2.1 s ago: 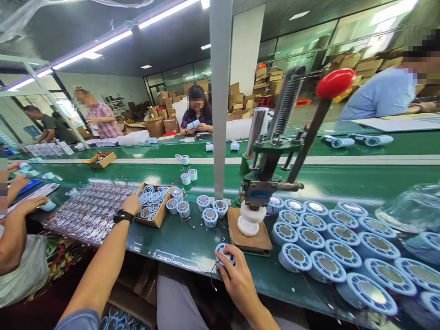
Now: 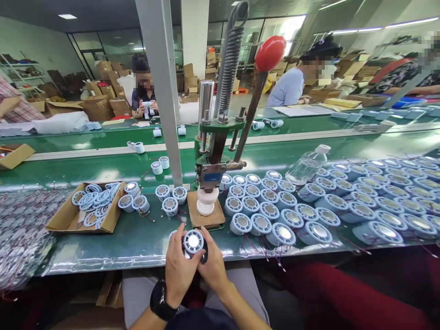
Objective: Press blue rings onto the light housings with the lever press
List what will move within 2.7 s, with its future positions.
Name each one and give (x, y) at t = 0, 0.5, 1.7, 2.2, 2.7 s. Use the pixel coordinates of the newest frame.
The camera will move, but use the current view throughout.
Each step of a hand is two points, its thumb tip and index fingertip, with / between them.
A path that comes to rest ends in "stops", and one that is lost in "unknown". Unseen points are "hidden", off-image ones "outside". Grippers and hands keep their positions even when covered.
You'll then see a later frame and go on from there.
press lever with red knob: (270, 53) (270, 53) (265, 54) (272, 275) (267, 53)
blue light housing: (193, 244) (195, 244) (206, 204) (205, 204) (198, 226)
blue plastic ring: (193, 241) (195, 242) hidden hidden (198, 223)
left hand: (196, 247)/(182, 224) (197, 248)/(193, 229) (215, 206)/(207, 193) (211, 209)/(200, 188) (199, 230)/(189, 209)
right hand: (200, 251)/(201, 228) (211, 242)/(201, 220) (268, 19)/(254, 51) (285, 282)/(268, 283) (257, 104)/(272, 65)

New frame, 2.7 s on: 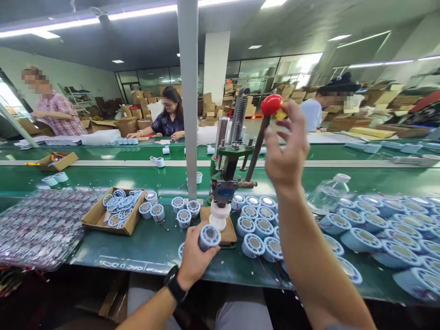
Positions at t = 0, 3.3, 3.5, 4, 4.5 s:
blue light housing: (210, 237) (144, 271) (130, 267) (148, 238) (148, 238)
blue light housing: hidden hidden (162, 255) (208, 262) (226, 262)
blue plastic ring: (182, 250) hidden hidden (178, 264) (190, 248)
left hand: (211, 241)/(203, 220) (142, 276)/(137, 261) (127, 272)/(116, 256) (175, 271)/(172, 245) (190, 257)/(189, 230)

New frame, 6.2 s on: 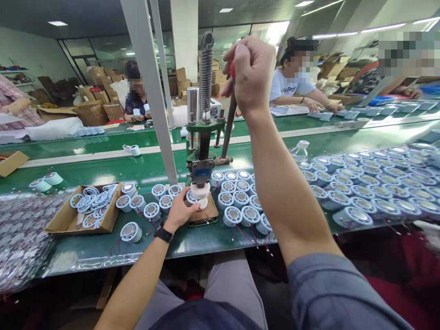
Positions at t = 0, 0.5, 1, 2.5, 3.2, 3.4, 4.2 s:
press lever with red knob: (235, 70) (246, 80) (264, 95) (240, 69) stops
blue light housing: (131, 233) (131, 233) (131, 233) (128, 236) (203, 238) (205, 238) (183, 244)
blue light housing: (193, 198) (199, 200) (200, 199) (165, 219) stops
blue plastic ring: (193, 195) hidden hidden (165, 217) stops
blue plastic ring: hidden hidden hidden hidden (159, 242) (159, 243) (170, 244)
left hand: (198, 203)/(195, 189) (206, 207)/(196, 185) (205, 204)/(190, 185) (93, 196)/(88, 196) (150, 255)/(165, 240) (158, 250)/(161, 231) (173, 250)/(161, 227)

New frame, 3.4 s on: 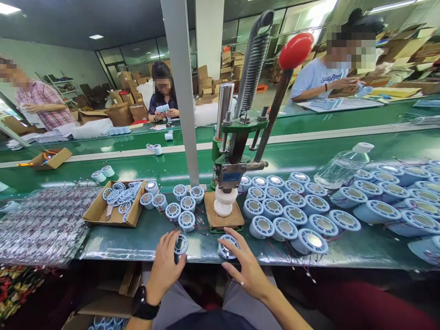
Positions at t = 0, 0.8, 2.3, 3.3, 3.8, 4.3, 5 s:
press lever with red knob: (296, 51) (296, 51) (296, 51) (280, 59) (287, 54) stops
blue light housing: (228, 247) (205, 249) (196, 248) (212, 205) (224, 202) (224, 205) (202, 250)
blue plastic ring: (179, 244) (191, 247) (196, 245) (212, 202) hidden hidden (203, 247)
left hand: (178, 251)/(181, 232) (194, 254)/(183, 229) (196, 255)/(192, 226) (218, 209)/(211, 194) (234, 206)/(226, 192) (232, 211)/(218, 188) (204, 254)/(197, 230)
right hand: (226, 258)/(219, 240) (206, 258)/(203, 235) (203, 257)/(205, 225) (298, 15)/(263, 46) (292, 22)/(263, 52) unknown

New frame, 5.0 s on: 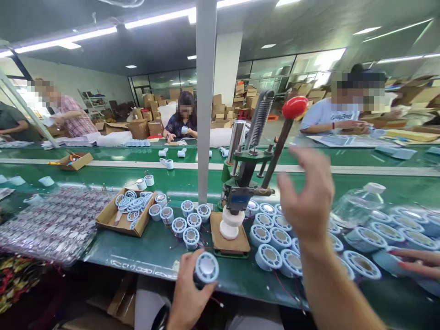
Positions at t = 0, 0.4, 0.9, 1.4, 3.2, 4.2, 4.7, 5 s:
blue light housing: (206, 270) (173, 247) (173, 253) (170, 260) (397, 303) hidden hidden hidden
blue light housing: (191, 238) (190, 237) (183, 233) (177, 237) (366, 281) hidden hidden hidden
blue light housing: (167, 215) (167, 215) (167, 215) (167, 215) (167, 215) (176, 243) (213, 267) (215, 267)
blue plastic ring: (191, 236) (190, 235) (183, 232) (177, 235) (371, 269) hidden hidden hidden
blue plastic ring: (207, 267) (173, 246) (173, 252) (170, 259) (403, 299) hidden hidden hidden
left hand: (207, 274)/(202, 248) (173, 245)/(166, 228) (174, 234)/(180, 226) (166, 229)/(169, 226) (188, 245)/(190, 231) (138, 217)/(143, 210) (129, 204)/(128, 207) (180, 260)/(184, 256)
right hand: (272, 175)/(275, 150) (189, 252)/(184, 230) (174, 269)/(176, 233) (167, 271)/(169, 244) (423, 285)/(399, 256) (174, 249)/(168, 237) (208, 274)/(201, 259) (212, 276)/(206, 259)

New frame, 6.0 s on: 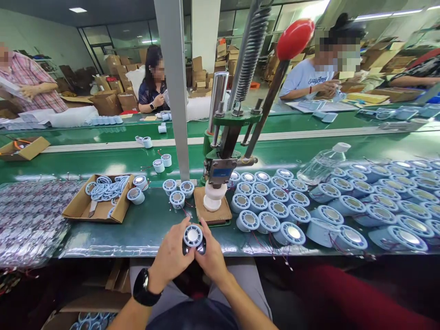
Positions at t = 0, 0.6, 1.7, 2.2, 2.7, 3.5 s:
press lever with red knob: (295, 40) (295, 40) (286, 46) (284, 48) (283, 55) (283, 55)
blue light housing: (193, 238) (193, 231) (213, 201) (213, 201) (213, 201) (203, 232)
pair of blue light housings: (162, 163) (162, 163) (173, 160) (160, 180) (144, 205) (146, 214)
left hand: (190, 246)/(192, 219) (195, 237)/(193, 217) (174, 160)/(171, 152) unknown
right hand: (195, 246)/(200, 218) (228, 206)/(222, 181) unknown

